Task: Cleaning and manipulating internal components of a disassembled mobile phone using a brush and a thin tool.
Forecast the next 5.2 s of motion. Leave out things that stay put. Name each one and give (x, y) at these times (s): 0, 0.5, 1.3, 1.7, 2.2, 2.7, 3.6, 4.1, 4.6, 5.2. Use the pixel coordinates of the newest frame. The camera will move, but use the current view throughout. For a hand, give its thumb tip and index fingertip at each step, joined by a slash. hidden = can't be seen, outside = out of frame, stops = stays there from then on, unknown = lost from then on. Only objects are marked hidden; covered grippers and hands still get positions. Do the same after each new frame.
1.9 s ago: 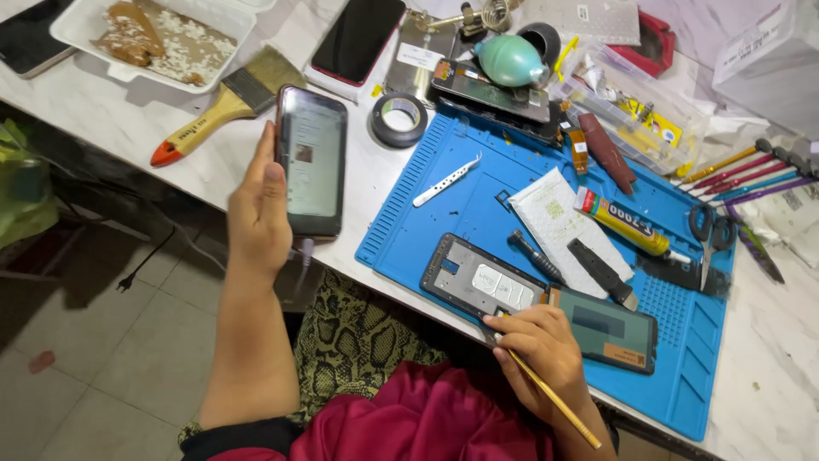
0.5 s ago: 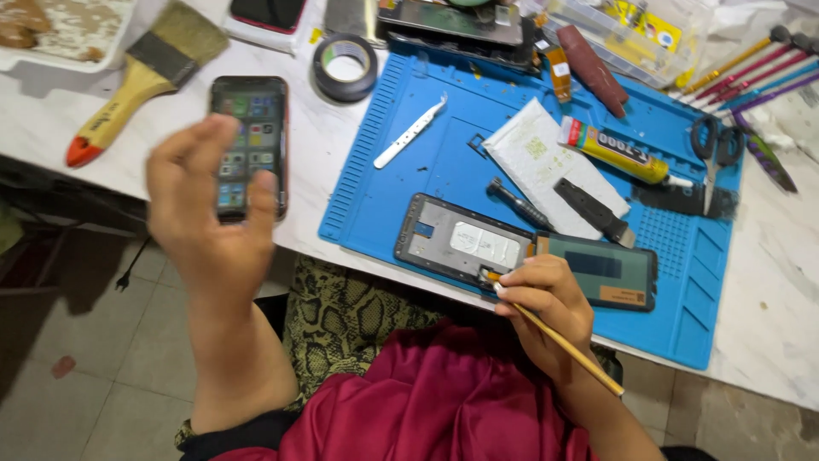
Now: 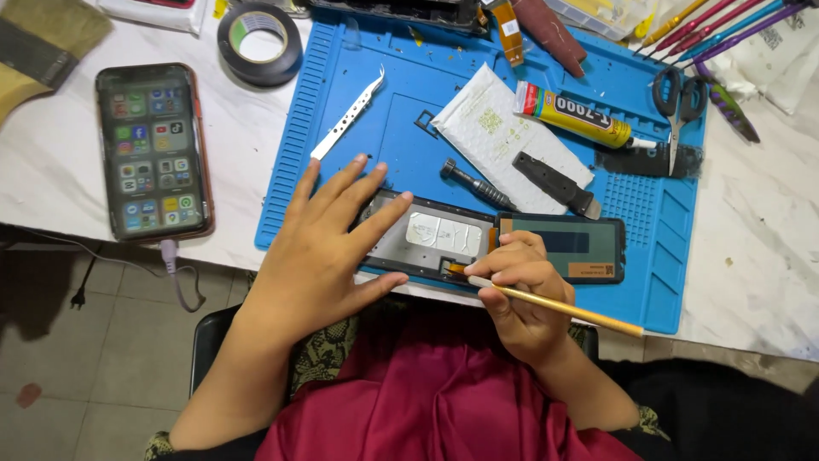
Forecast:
gold-handled craft knife: (553, 305) (594, 310) (591, 286) (589, 285) (579, 286) (585, 283) (577, 287) (566, 308) (587, 327) (569, 329)
left hand: (410, 274)/(409, 198) (403, 284)/(388, 222) (393, 286)/(377, 240) (394, 284)/(374, 239) (397, 280)/(374, 240) stops
right hand: (487, 291)/(500, 283) (527, 296)/(540, 294) (523, 285)/(573, 282) (523, 285)/(572, 282) (512, 284)/(560, 283) (521, 282)/(569, 281) (511, 286)/(560, 283) (513, 298)/(538, 299) (563, 364)/(567, 335) (557, 331)/(543, 332)

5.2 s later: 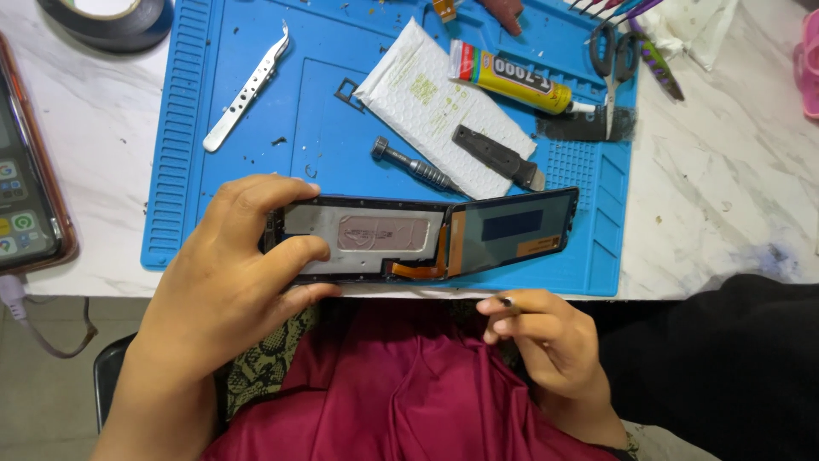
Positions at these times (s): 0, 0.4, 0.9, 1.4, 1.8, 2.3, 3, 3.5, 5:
gold-handled craft knife: (525, 320) (515, 298) (510, 279) (505, 280) (496, 280) (484, 284) (483, 284) (474, 284) (492, 286)
right hand: (512, 321)/(499, 327) (505, 300)/(507, 297) (503, 269)/(474, 280) (492, 272)/(469, 283) (486, 274)/(461, 285) (471, 271)/(446, 285) (472, 268)/(448, 285) (470, 272)/(439, 281) (489, 271)/(462, 281)

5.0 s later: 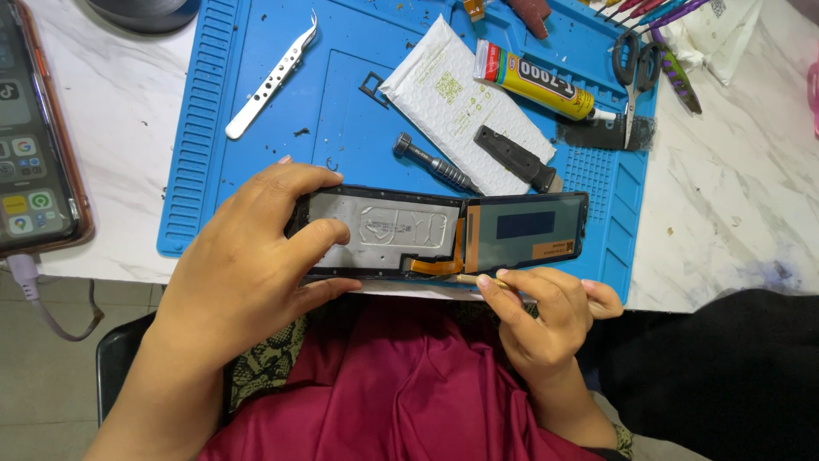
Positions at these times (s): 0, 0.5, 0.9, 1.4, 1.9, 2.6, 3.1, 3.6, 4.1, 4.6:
gold-handled craft knife: (512, 288) (504, 286) (493, 284) (490, 283) (507, 288) (495, 282) (516, 286) (540, 264) (541, 272) (540, 273)
left hand: (358, 283)/(329, 234) (358, 282)/(326, 237) (355, 284)/(326, 238) (359, 283)/(326, 237) (358, 283)/(325, 237) (358, 282)/(325, 235) (361, 285)/(325, 238) (409, 274)/(402, 274) (423, 267)/(411, 283) (407, 262)/(419, 274)
right hand: (510, 272)/(482, 281) (494, 271)/(467, 284) (485, 272)/(460, 282) (490, 276)/(463, 279) (516, 275)/(476, 280) (484, 271)/(461, 282) (521, 281)/(489, 282) (553, 256)/(522, 261) (552, 266)/(517, 271) (551, 266)/(516, 270)

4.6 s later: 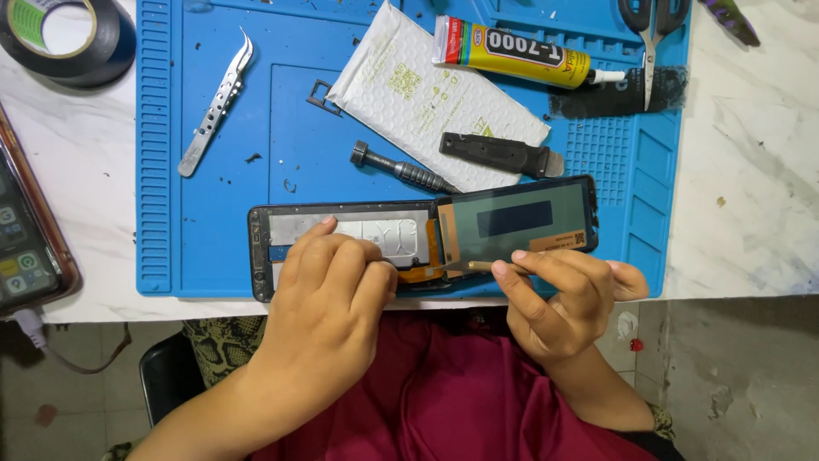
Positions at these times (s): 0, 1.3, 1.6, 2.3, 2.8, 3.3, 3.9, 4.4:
gold-handled craft knife: (525, 270) (522, 287) (517, 286) (514, 288) (503, 284) (496, 300) (506, 288) (493, 284)
disassembled phone with attached screen: (426, 241) (423, 239) (422, 240) (420, 239) (418, 237) (408, 237) stops
left hand: (364, 274)/(381, 285) (357, 288)/(360, 288) (360, 293)/(370, 291) (362, 292)/(369, 289) (356, 283)/(357, 291) (400, 305)/(386, 301) (353, 265)/(343, 287) (351, 273)/(320, 296)
right hand: (539, 261)/(497, 269) (527, 279)/(491, 286) (513, 283)/(487, 286) (529, 271)/(487, 290) (506, 271)/(473, 286) (490, 288)/(467, 301) (540, 285)/(490, 288) (497, 272)/(466, 291)

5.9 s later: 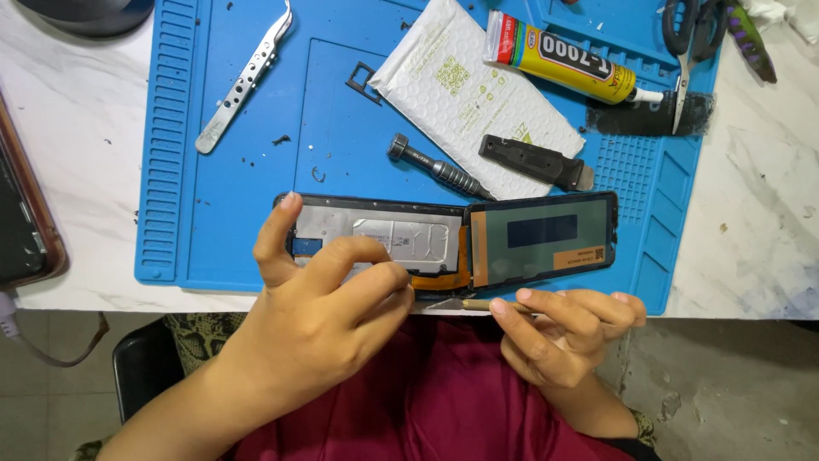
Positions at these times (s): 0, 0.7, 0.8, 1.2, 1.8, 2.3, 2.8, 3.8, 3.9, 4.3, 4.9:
gold-handled craft knife: (514, 306) (516, 307) (516, 308) (518, 313) (519, 279) (514, 275) (522, 293) (538, 302) (545, 294) (631, 225) (609, 263)
disassembled phone with attached screen: (449, 243) (451, 244) (452, 244) (453, 246) (462, 272) (454, 267) (453, 261) (473, 265) (468, 261) (456, 251) (450, 249)
left hand: (404, 273)/(393, 303) (407, 281)/(394, 294) (416, 288)/(387, 297) (407, 277)/(399, 302) (395, 294)/(402, 306) (422, 310)/(394, 321) (398, 289)/(390, 321) (377, 271)/(347, 265) (370, 255)/(346, 231) (366, 287)/(345, 212) (333, 323)/(335, 212)
right hand: (535, 309)/(494, 310) (537, 302)/(495, 314) (532, 301)/(496, 314) (532, 314)/(499, 316) (528, 273)/(530, 261) (519, 268)/(514, 258) (514, 296)/(522, 276) (543, 298)/(510, 301) (560, 288)/(519, 292) (580, 239)/(618, 209) (613, 259)/(589, 242)

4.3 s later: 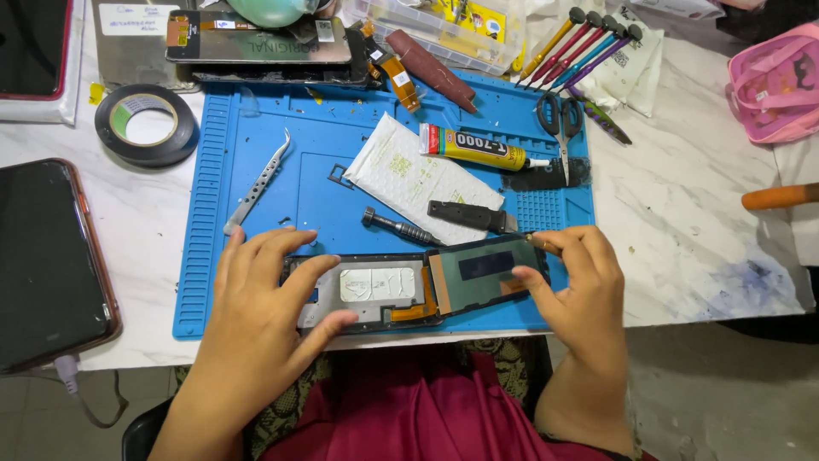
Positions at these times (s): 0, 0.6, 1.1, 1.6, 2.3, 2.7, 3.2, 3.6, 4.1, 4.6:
gold-handled craft knife: (544, 246) (539, 276) (544, 268) (575, 300) (568, 286) (546, 232) (541, 222) stops
disassembled phone with attached screen: (422, 286) (417, 285) (415, 283) (426, 289) (420, 290) (423, 297) (426, 305) (428, 304) (430, 300) (435, 303)
left hand: (355, 315)/(334, 259) (330, 356)/(327, 259) (305, 350)/(311, 252) (293, 355)/(287, 239) (301, 358)/(269, 252) (312, 349)/(288, 256) (325, 350)/(294, 269) (330, 352)/(300, 264) (331, 355)/(303, 266) (334, 359)/(313, 267)
right hand: (514, 263)/(536, 238) (541, 274)/(521, 265) (523, 303)/(523, 245) (546, 310)/(553, 239) (537, 290)/(544, 246) (541, 239)/(525, 227) (514, 162)/(516, 135) (447, 125)/(436, 102) (531, 54)/(524, 38) (656, 32)/(653, 19)

